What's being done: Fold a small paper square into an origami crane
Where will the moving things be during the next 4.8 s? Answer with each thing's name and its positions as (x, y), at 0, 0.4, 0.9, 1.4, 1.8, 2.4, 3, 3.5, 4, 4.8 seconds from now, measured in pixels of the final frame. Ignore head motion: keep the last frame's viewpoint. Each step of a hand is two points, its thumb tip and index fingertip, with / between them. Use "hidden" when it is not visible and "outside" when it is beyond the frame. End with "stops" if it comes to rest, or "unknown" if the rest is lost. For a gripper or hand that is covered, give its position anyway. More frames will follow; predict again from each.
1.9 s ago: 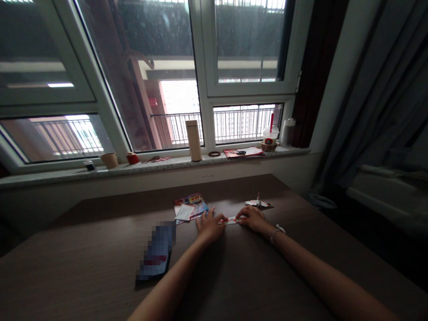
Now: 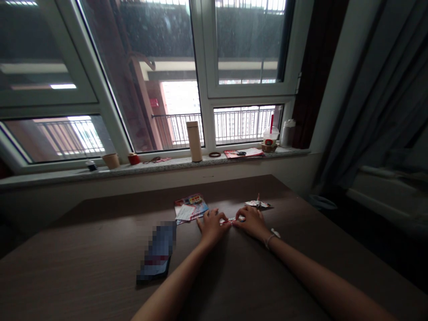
right hand: (232, 220)/(236, 219) (234, 221)/(237, 220) (237, 222)/(237, 220) (239, 222)/(237, 220) (241, 222)/(237, 219) (234, 221)/(237, 220) (233, 221)/(237, 219) (235, 221)/(238, 219) (238, 222)/(238, 219) (241, 221)/(238, 219)

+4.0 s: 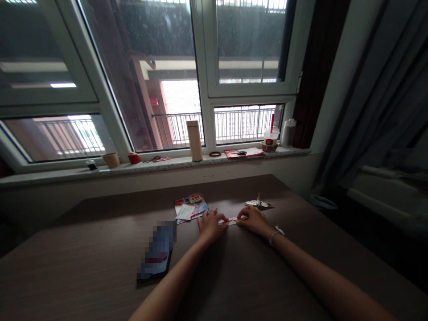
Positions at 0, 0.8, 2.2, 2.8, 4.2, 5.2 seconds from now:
left hand: (227, 225)/(226, 221) (224, 225)/(225, 221) (223, 219)/(226, 221) (222, 213)/(220, 210) (232, 218)/(231, 214) (228, 217)/(229, 216)
right hand: (238, 221)/(238, 219) (241, 221)/(238, 218) (239, 218)/(238, 220) (238, 212)/(237, 214) stops

